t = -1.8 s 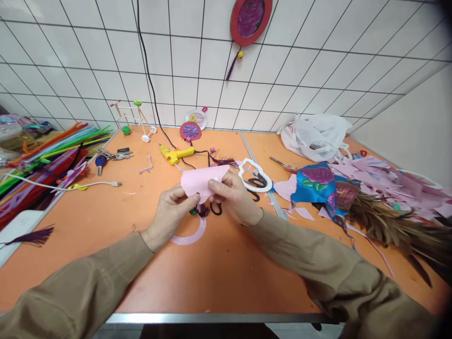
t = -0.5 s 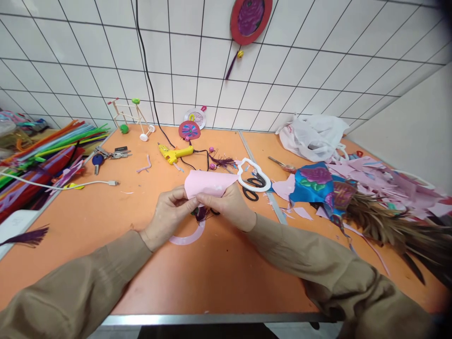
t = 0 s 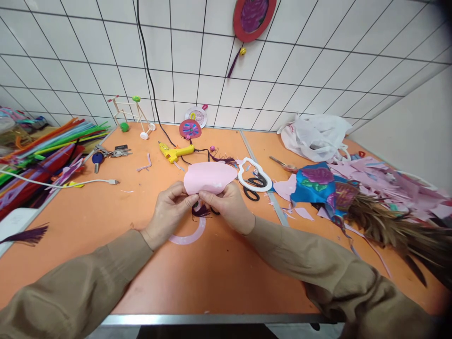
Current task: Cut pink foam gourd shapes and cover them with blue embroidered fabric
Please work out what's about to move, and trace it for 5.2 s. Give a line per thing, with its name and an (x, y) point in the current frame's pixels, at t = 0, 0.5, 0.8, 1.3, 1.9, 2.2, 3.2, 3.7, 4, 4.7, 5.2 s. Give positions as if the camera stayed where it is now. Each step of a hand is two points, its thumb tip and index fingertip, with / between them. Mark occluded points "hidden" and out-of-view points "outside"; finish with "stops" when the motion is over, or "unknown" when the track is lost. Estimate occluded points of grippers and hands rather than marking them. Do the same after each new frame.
pink foam gourd with loop and tassel: (209, 178) (205, 183) (205, 189) (205, 184) (203, 184) (209, 176) (208, 167) (215, 174) (213, 172) (217, 174) (238, 205)
left hand: (202, 194)/(199, 198) (201, 198)/(197, 190) (204, 202)/(198, 188) (203, 197)/(194, 205) (203, 197)/(200, 204) (201, 197)/(201, 203) (190, 195)/(195, 203) (190, 189)/(209, 195) (209, 204)/(210, 202) (205, 202)/(206, 208) (205, 205)/(220, 216)
right hand: (196, 193)/(203, 198) (196, 197)/(205, 205) (194, 199)/(203, 204) (196, 191)/(203, 200) (196, 190)/(207, 205) (201, 185)/(208, 199) unknown

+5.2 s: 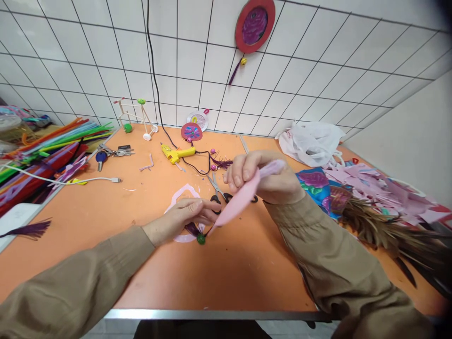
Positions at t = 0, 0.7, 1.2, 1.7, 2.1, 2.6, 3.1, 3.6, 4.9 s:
pink foam gourd with loop and tassel: (239, 200) (220, 185) (220, 187) (244, 206) (221, 213) (223, 183) (232, 173) (250, 210) (243, 197)
pink foam gourd outline: (184, 212) (184, 212) (184, 212) (187, 214) (176, 205) (179, 200) stops
left hand: (207, 201)/(221, 213) (214, 207)/(202, 219) (199, 195)/(203, 206) (192, 201)/(197, 198) (175, 183)/(179, 185) (220, 211)/(224, 213) (218, 189)/(218, 203) (220, 190)/(231, 192) unknown
right hand: (254, 181)/(249, 185) (240, 139)/(235, 166) (225, 171)/(231, 174) (253, 183)/(233, 174) (220, 190)/(220, 184) (231, 159)/(233, 161) (250, 154)/(251, 154) (264, 193)/(254, 184) (251, 166)/(245, 169)

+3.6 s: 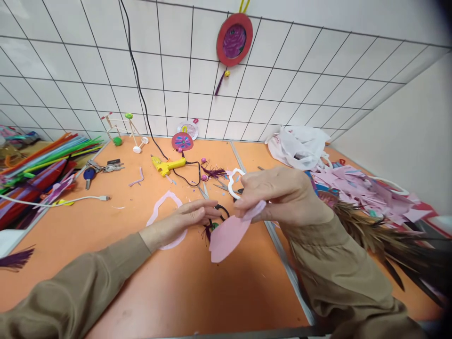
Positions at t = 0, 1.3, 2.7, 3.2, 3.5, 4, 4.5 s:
pink foam gourd with loop and tassel: (231, 234) (226, 219) (206, 239) stops
blue embroidered fabric: (324, 195) (324, 195) (324, 195) (324, 195) (318, 183) (309, 166) (250, 223)
right hand: (242, 218)/(231, 211) (231, 188)/(228, 188) (208, 196)/(208, 201) (256, 170)/(253, 167) unknown

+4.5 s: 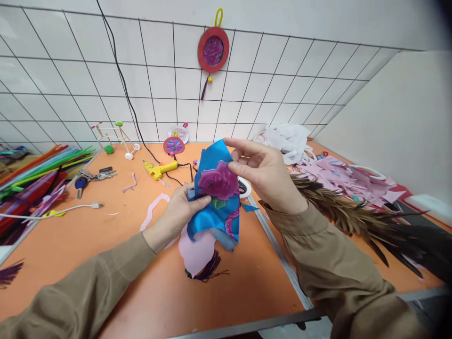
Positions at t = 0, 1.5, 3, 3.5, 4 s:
left hand: (218, 197)/(215, 189) (187, 178)/(186, 181) (209, 183)/(192, 195) (198, 210)/(180, 209) (196, 202)/(191, 201)
right hand: (225, 165)/(218, 144) (222, 186)/(229, 193) (211, 217)/(189, 197) (211, 190)/(218, 194) (211, 191)/(212, 192)

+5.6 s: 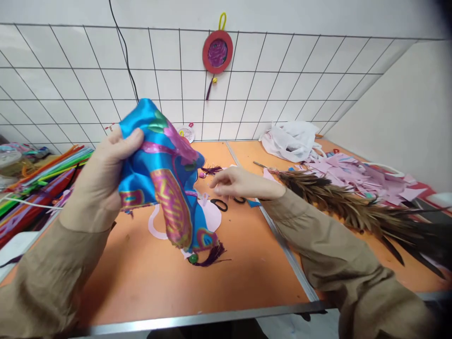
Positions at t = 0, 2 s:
pink foam gourd with loop and tassel: (209, 218) (201, 227)
blue embroidered fabric: (164, 176) (133, 176)
left hand: (155, 133)/(152, 130) (124, 128)/(119, 127)

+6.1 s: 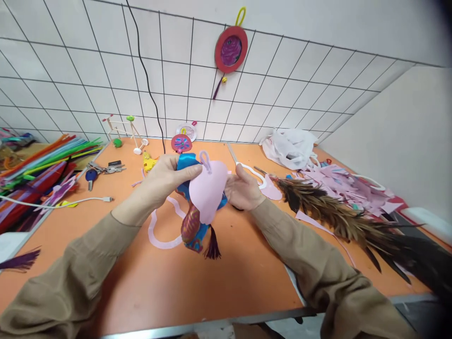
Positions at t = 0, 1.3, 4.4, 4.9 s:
pink foam gourd with loop and tassel: (208, 189) (201, 196) (211, 252) (211, 252)
blue embroidered fabric: (192, 211) (160, 142) (204, 216) (204, 222)
left hand: (204, 169)/(192, 181) (143, 107)/(138, 137) (195, 206)/(194, 204) (195, 203)/(197, 185)
right hand: (231, 161)/(209, 182) (208, 216)/(202, 203) (218, 199)/(210, 179) (222, 208)/(208, 204)

